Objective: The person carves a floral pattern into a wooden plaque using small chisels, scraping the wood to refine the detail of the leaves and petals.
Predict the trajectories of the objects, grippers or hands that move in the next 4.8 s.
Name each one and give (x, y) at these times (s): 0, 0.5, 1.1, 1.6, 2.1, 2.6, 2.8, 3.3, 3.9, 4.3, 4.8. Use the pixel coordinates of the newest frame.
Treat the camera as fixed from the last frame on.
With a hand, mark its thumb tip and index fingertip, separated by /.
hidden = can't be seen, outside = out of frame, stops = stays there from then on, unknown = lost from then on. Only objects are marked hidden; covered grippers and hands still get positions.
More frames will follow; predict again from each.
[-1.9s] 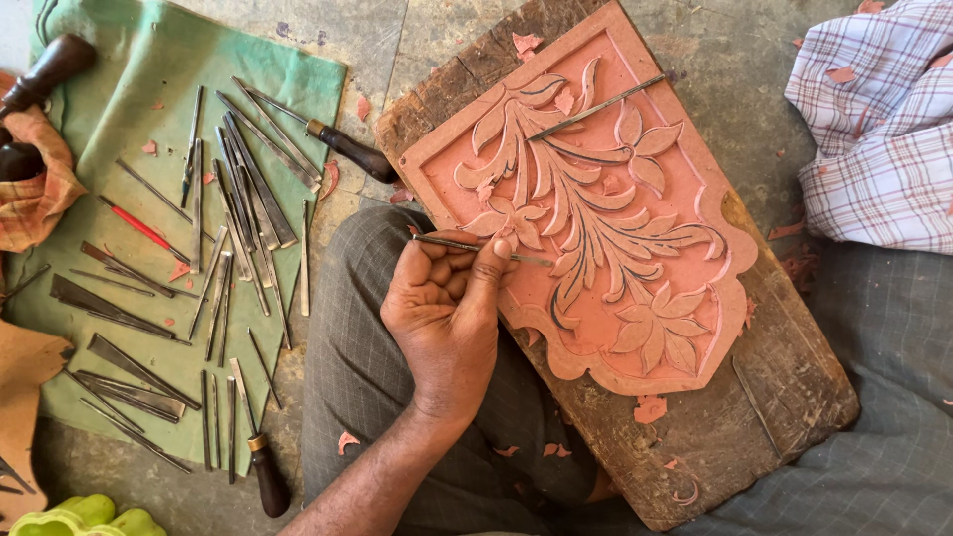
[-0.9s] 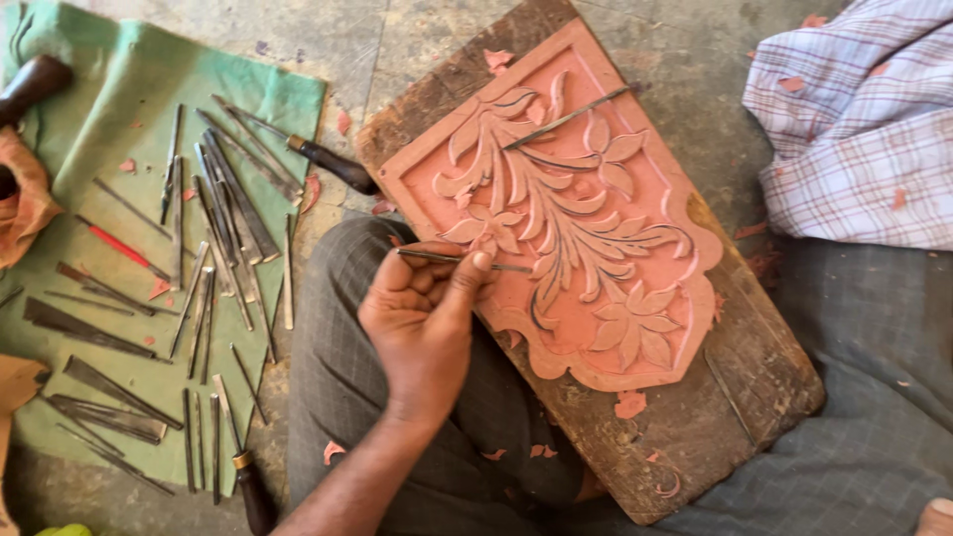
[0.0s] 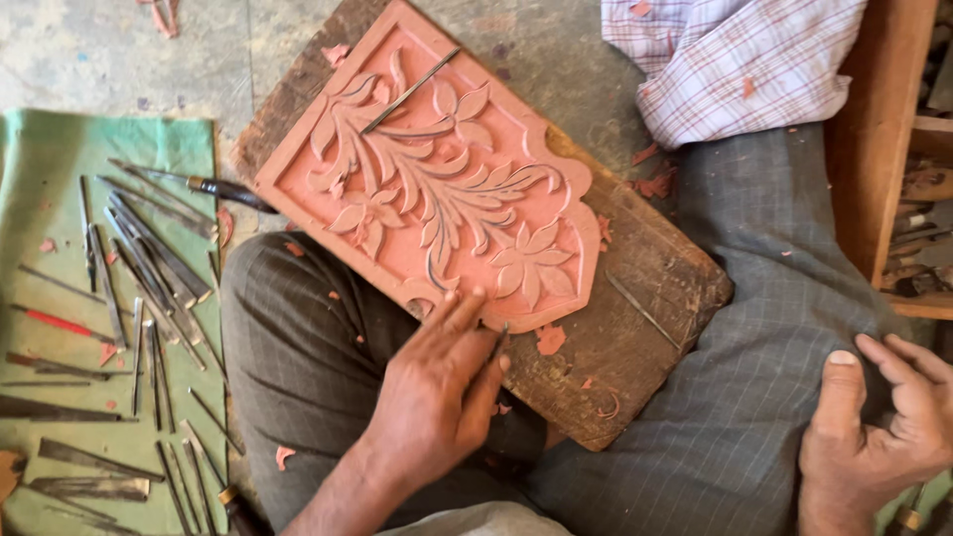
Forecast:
thin metal chisel: (491, 354) (489, 342) (564, 413) (584, 265) (576, 264) (572, 264) (571, 263) (560, 262) (572, 279) stops
left hand: (499, 361)/(495, 332) (504, 357)/(492, 327) (545, 418)/(540, 409) (558, 360)/(557, 337) (563, 366)/(554, 345) (556, 363)/(544, 349) (555, 359)/(543, 348) (557, 350)/(547, 334) (551, 350)/(543, 342) (545, 347)/(542, 334) (550, 346)/(545, 335)
right hand: (845, 377)/(858, 362) (830, 380)/(853, 360) (635, 441)/(590, 393) (612, 296)/(596, 264) (614, 294)/(588, 263) (613, 290)/(588, 264) (610, 287)/(588, 262) (587, 279)/(569, 255) (587, 304)/(586, 279) (587, 296)/(580, 273) (590, 310)/(582, 277)

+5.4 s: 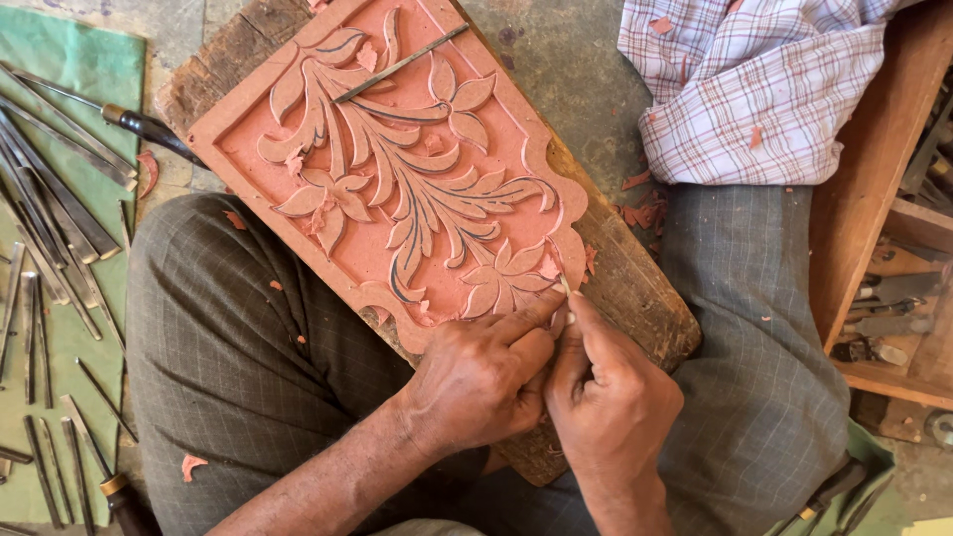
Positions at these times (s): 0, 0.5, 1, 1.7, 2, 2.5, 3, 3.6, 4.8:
thin metal chisel: (569, 292) (569, 242) (569, 291) (566, 282) (560, 271) (568, 284) (590, 265) (560, 282) (552, 281)
left hand: (535, 358)/(541, 337) (537, 363)/(532, 348) (551, 387)/(532, 374) (547, 375)/(530, 365) (547, 365)/(535, 351) (549, 374)/(530, 369) (544, 364)/(514, 375) (546, 367)/(524, 371) (544, 356)/(517, 363)
right hand: (576, 321)/(578, 294) (588, 272)/(591, 246) (588, 317)/(586, 296) (587, 305)/(579, 281) (576, 292)/(571, 269) (595, 313)/(583, 285) (613, 293)/(614, 271) (591, 310)/(574, 281) (578, 306)/(565, 278)

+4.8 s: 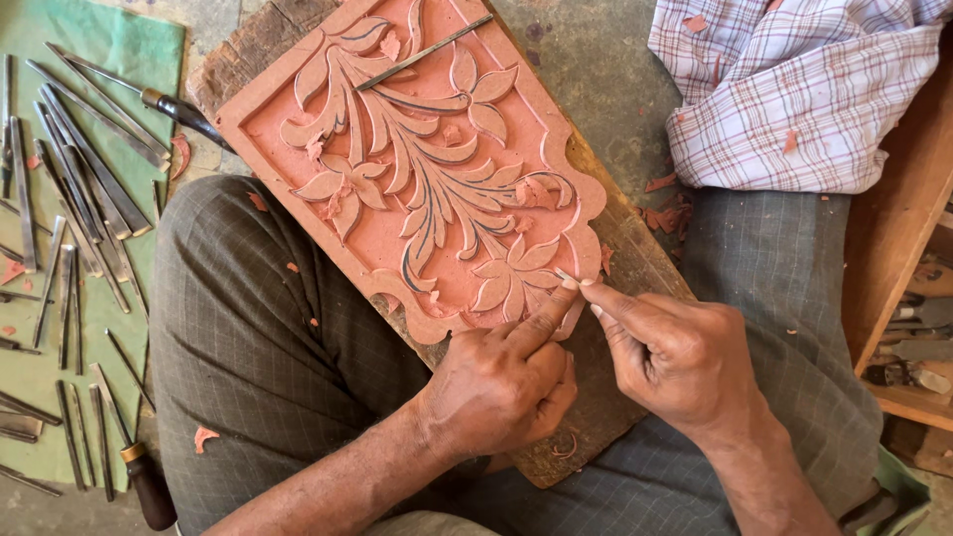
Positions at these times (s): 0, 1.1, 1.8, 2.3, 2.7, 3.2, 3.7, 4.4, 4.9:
thin metal chisel: (575, 283) (578, 283) (584, 283) (575, 272) (587, 279) (578, 265) (581, 263) (586, 276) (616, 250)
left hand: (563, 359)/(535, 365) (562, 361)/(543, 367) (570, 358)/(548, 359) (571, 355)/(555, 341) (573, 357)/(553, 356) stops
right hand: (600, 310)/(588, 281) (605, 313)/(593, 284) (611, 314)/(599, 282) (601, 298)/(588, 271) (610, 307)/(604, 281) (600, 291)/(593, 267) (604, 292)/(597, 264) (610, 302)/(598, 273) (642, 284)/(639, 255)

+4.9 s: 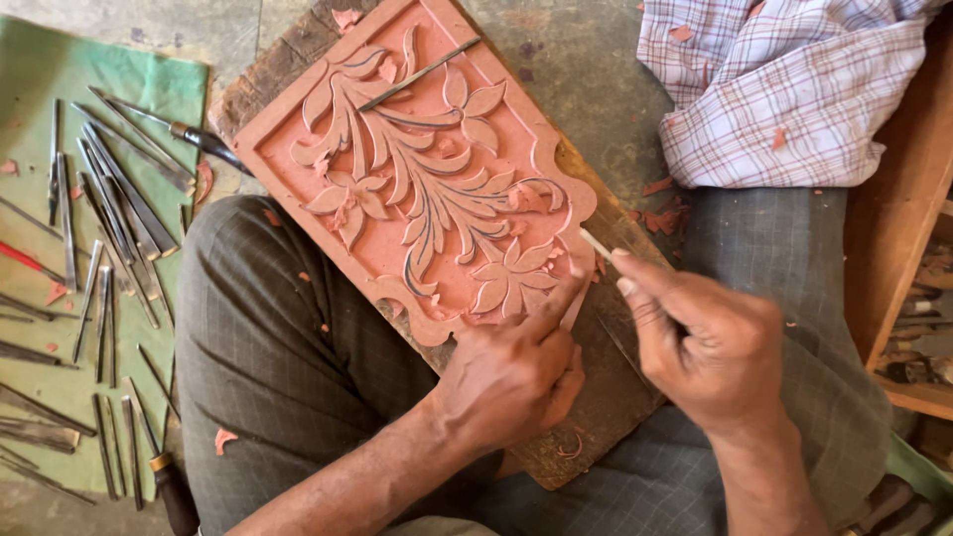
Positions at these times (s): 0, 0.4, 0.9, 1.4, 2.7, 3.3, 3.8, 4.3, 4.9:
thin metal chisel: (603, 252) (579, 281) (571, 270) (590, 238) (588, 268) (563, 294) (559, 286) (602, 289) (508, 407)
left hand: (571, 355)/(548, 350) (571, 362)/(548, 355) (567, 371)/(546, 362) (568, 361)/(544, 358) (567, 370)/(537, 379) (563, 380)/(536, 380) (560, 387)/(532, 389) (560, 391)/(526, 399) (514, 423)/(515, 402)
right hand: (629, 284)/(625, 256) (601, 305)/(594, 282) (593, 296)/(585, 272) (630, 266)/(613, 242) (611, 294)/(606, 265) (600, 319)/(581, 293) (589, 311)/(571, 287) (633, 317)/(627, 286) (744, 479)/(767, 416)

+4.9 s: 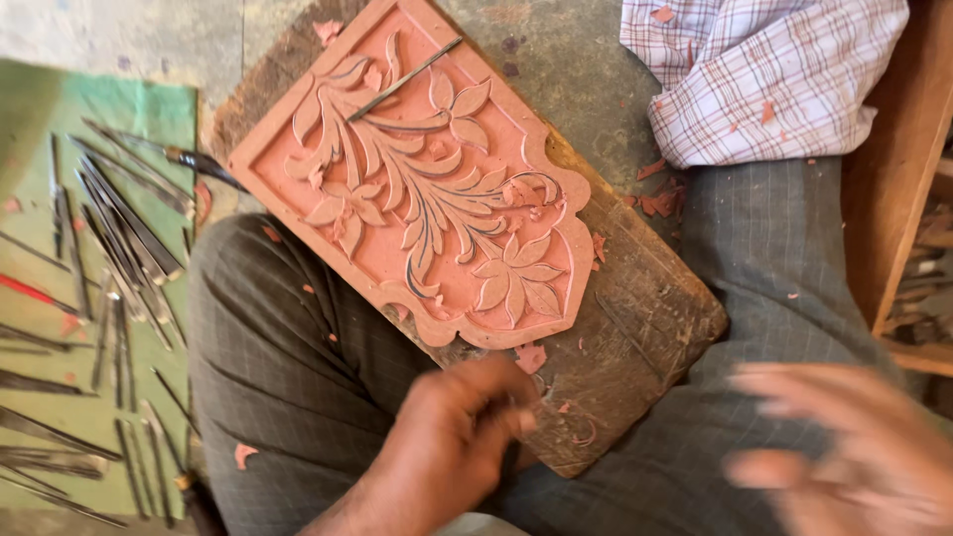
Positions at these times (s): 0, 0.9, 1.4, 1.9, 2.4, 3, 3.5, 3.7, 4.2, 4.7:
thin metal chisel: (514, 402) (499, 247) (503, 251) (481, 268) (491, 259) (493, 264) (503, 264) (489, 277) (501, 271) (489, 277)
left hand: (521, 418)/(520, 397) (504, 240)/(494, 235) (508, 242)/(499, 245) (480, 265)/(472, 265) (494, 252)/(480, 253) (493, 262)/(480, 261) (509, 256)/(495, 260) (498, 272)/(487, 273) (508, 271)/(492, 269) (496, 273)/(483, 272)
right hand: (759, 458)/(779, 393) (756, 443)/(786, 423) (752, 440)/(782, 429) (752, 429)/(777, 419) (749, 428)/(775, 417) (752, 434)/(776, 419) (745, 425)/(770, 416) (750, 422)/(776, 414) stops

